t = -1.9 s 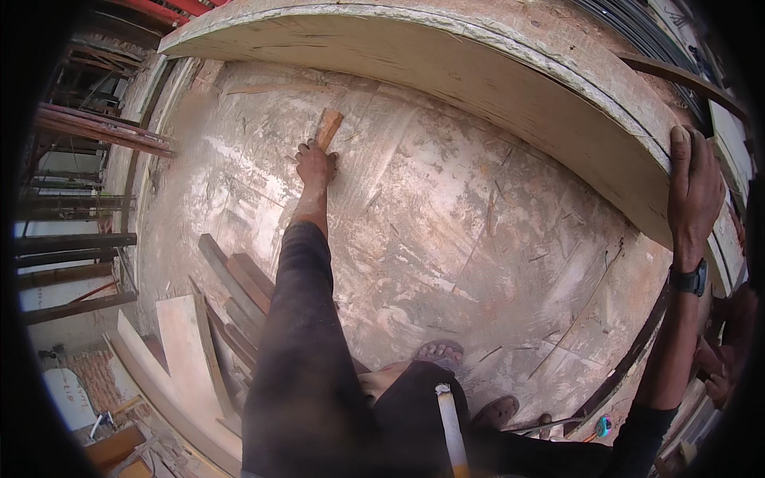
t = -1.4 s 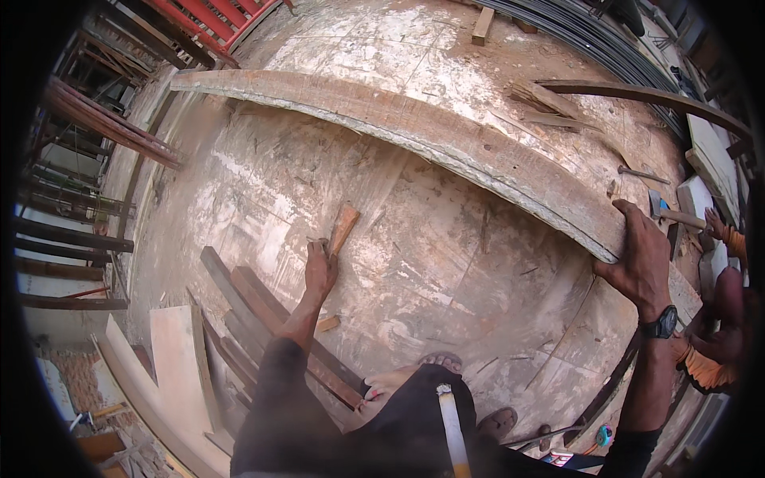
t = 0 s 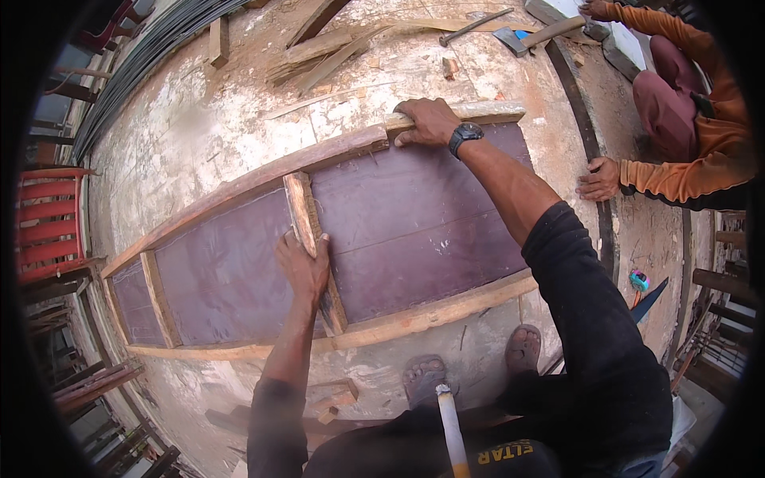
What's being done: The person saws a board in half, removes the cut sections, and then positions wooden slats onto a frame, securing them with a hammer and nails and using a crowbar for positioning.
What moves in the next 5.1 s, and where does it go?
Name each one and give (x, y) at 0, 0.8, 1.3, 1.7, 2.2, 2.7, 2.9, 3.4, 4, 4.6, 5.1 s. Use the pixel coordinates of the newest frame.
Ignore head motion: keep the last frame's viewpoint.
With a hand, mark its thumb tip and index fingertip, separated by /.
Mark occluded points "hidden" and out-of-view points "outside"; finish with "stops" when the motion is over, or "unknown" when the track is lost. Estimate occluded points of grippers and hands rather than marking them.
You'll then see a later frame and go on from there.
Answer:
cigarette: (452, 428) (452, 428) (452, 428) (452, 428) (452, 428) (452, 428) (452, 428) (452, 428) (324, 203) (310, 154) (302, 126)
hammer with orange and black handle: hidden hidden hidden hidden hidden hidden hidden (564, 365) (589, 355) (610, 276) (422, 222)
left hand: (321, 240)/(287, 233) (310, 246)/(281, 243) (312, 242)/(281, 240) (314, 242)/(287, 241) (317, 240)/(290, 243) (319, 237)/(290, 237) (312, 239)/(279, 232) (551, 467)/(545, 411) (362, 251)/(347, 215) (319, 124)/(302, 130) (318, 128)/(298, 128)
right hand: (400, 140)/(396, 112) (379, 153)/(376, 133) (389, 146)/(384, 127) (399, 148)/(391, 122) (390, 147)/(389, 121) (376, 168)/(379, 171) (413, 229)/(424, 223) (584, 343)/(590, 351) (585, 357)/(589, 366) (618, 300)/(632, 276) (447, 231)/(453, 214)

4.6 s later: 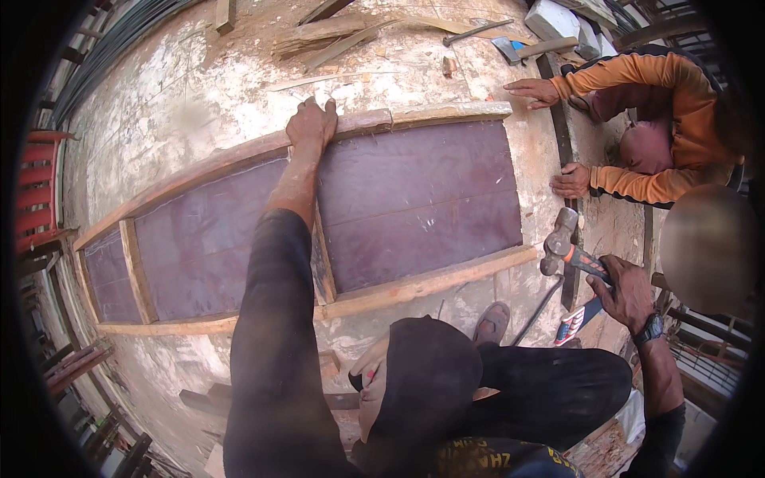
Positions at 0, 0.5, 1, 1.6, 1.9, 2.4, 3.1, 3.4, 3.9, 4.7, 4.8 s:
wood-framed purple plywood panel: (329, 221) (321, 224) (314, 234) (323, 243) (324, 241) (326, 240) (327, 241) (325, 239) (325, 242) (315, 236) (316, 237)
cigarette: (305, 128) (298, 101) (278, 126) (279, 109) hidden hidden hidden hidden hidden (266, 130) (267, 133)
hammer with orange and black handle: (580, 258) (414, 200) (438, 186) (422, 202) (418, 183) (427, 195) (422, 192) (416, 187) (426, 188) (410, 168) (410, 174)
left hand: (322, 100)/(302, 104) (320, 103)/(299, 102) (316, 116)/(291, 98) (315, 110)/(292, 93) (315, 105)/(288, 91) (313, 105)/(288, 90) (315, 109)/(289, 89) (314, 112)/(288, 91) (314, 113)/(291, 88) (309, 123)/(288, 98) (311, 124)/(291, 100)
right hand: (586, 280)/(599, 261) (436, 210)/(441, 196) (367, 157)/(373, 160) (449, 205)/(449, 189) (450, 187)/(455, 169) (449, 188)/(452, 168) (445, 185)/(449, 165) (442, 185)/(447, 166) (444, 177)/(445, 156) (440, 175)/(442, 162) (444, 184)/(447, 171)

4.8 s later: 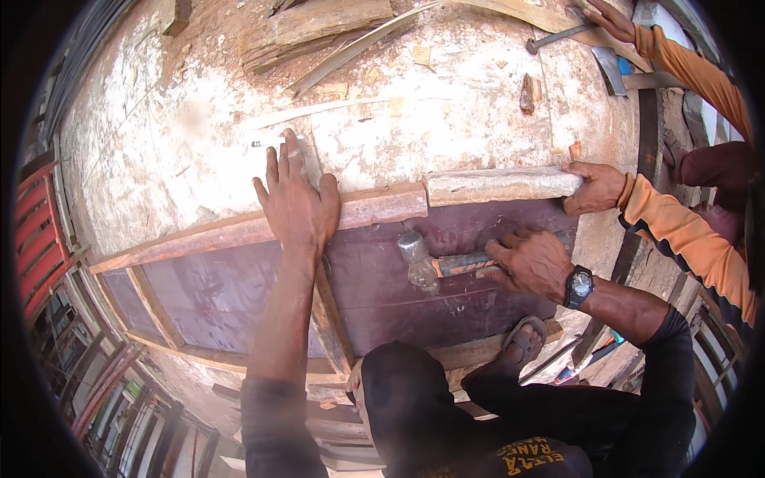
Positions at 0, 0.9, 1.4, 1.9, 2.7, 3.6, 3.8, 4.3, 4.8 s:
wood-framed purple plywood panel: (337, 289) (338, 291) (340, 279) (317, 269) (335, 262) (314, 283) (309, 286) (309, 285) (303, 289)
cigarette: (273, 142) (273, 138) (263, 132) hidden hidden (189, 194) stops
hammer with orange and black handle: (452, 264) (463, 293) (447, 275) (460, 277) stops
steel rebar crowbar: (550, 361) (550, 361) (550, 361) (547, 359) (577, 451) (283, 92) (290, 94) (350, 96) (347, 100)
left hand: (320, 178)/(288, 138) (319, 173)/(289, 135) (308, 155)/(276, 123) (286, 142)/(257, 118) (252, 159)/(213, 145) (234, 185)/(198, 179) (229, 190)/(197, 182) stops
right hand: (489, 278)/(498, 256) (498, 291)/(505, 266) (506, 306)/(508, 274) (537, 356)/(544, 357) (625, 383)/(636, 373) (283, 80)/(271, 62) (256, 44)/(263, 33) outside/(346, 35) outside/(343, 46)

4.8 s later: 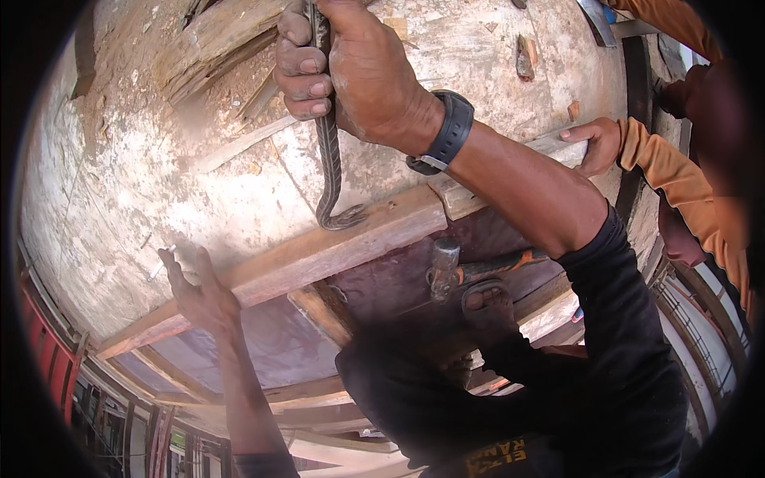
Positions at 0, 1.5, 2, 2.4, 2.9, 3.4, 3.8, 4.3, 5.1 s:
steel rebar crowbar: (326, 119) (322, 134) (314, 85) (363, 66) (256, 122) (355, 99) (411, 89) (418, 89) (317, 64)
left hand: (199, 251)/(164, 251) (203, 248)/(163, 249) (206, 246)/(163, 247) stops
right hand: outside/(306, 44) (215, 53)/(256, 76) outside/(229, 24) outside outside/(183, 30) unknown

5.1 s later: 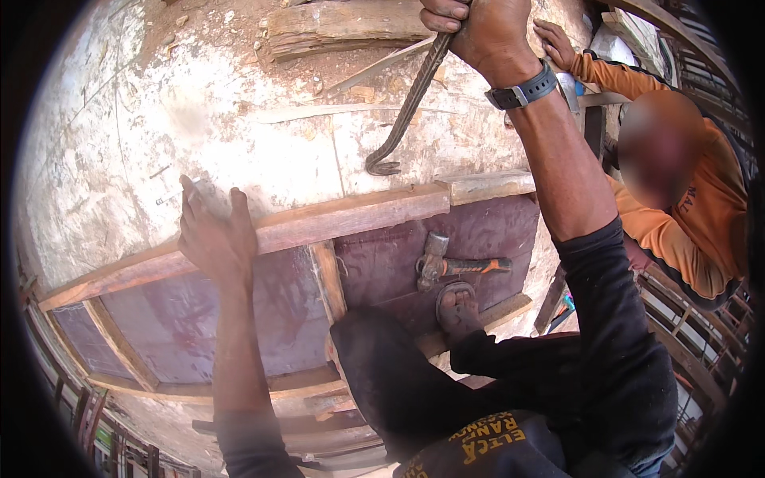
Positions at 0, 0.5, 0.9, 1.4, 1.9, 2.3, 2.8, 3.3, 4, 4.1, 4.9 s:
steel rebar crowbar: (428, 72) (453, 98) (447, 94) (400, 94) (334, 97) (322, 119) (320, 120) (307, 130) (296, 117) (290, 120) (290, 114)
left hand: (232, 193)/(184, 177) (230, 196)/(183, 180) (230, 199)/(181, 182) (232, 198)/(186, 178) (217, 207)/(182, 185) (215, 201)/(181, 177) (217, 201)/(184, 179) (215, 199)/(191, 182) (223, 201)/(189, 178) (221, 205)/(188, 182) (204, 209)/(165, 190)
right hand: outside outside/(512, 18) outside/(509, 6) outside outside/(260, 18) outside/(239, 51) (187, 42)/(218, 86) (153, 108)/(196, 139) (184, 56)/(221, 74) (176, 62)/(212, 85) (178, 44)/(215, 70)

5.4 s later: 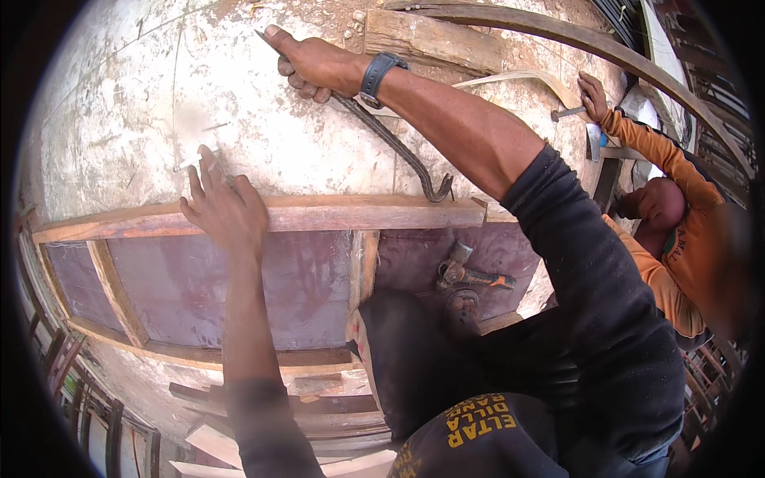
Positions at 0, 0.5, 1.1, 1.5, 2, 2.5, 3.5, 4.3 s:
wood-framed purple plywood panel: (361, 275) (360, 276) (354, 285) (367, 257) (370, 290) (367, 292) (537, 381) (537, 381)
cigarette: (191, 164) (192, 165) (195, 161) (197, 158) (188, 161) (164, 139) hidden hidden
steel rebar crowbar: (365, 116) (353, 138) (343, 181) (343, 213) (513, 186) (611, 377) (447, 384) (444, 371)
left hand: (235, 183)/(210, 156) (234, 175)/(210, 151) (243, 177)/(216, 154) (233, 184)/(213, 155) (229, 170)/(200, 147) (217, 132)/(187, 115) (442, 299)/(454, 267) (535, 366)/(556, 338)
right hand: (253, 51)/(287, 91) (218, 93)/(266, 132) (203, 198)/(220, 192) (208, 287)/(228, 247) (624, 303)/(534, 224) (656, 399)/(632, 374) (474, 372)/(464, 374) (461, 382)/(456, 384)

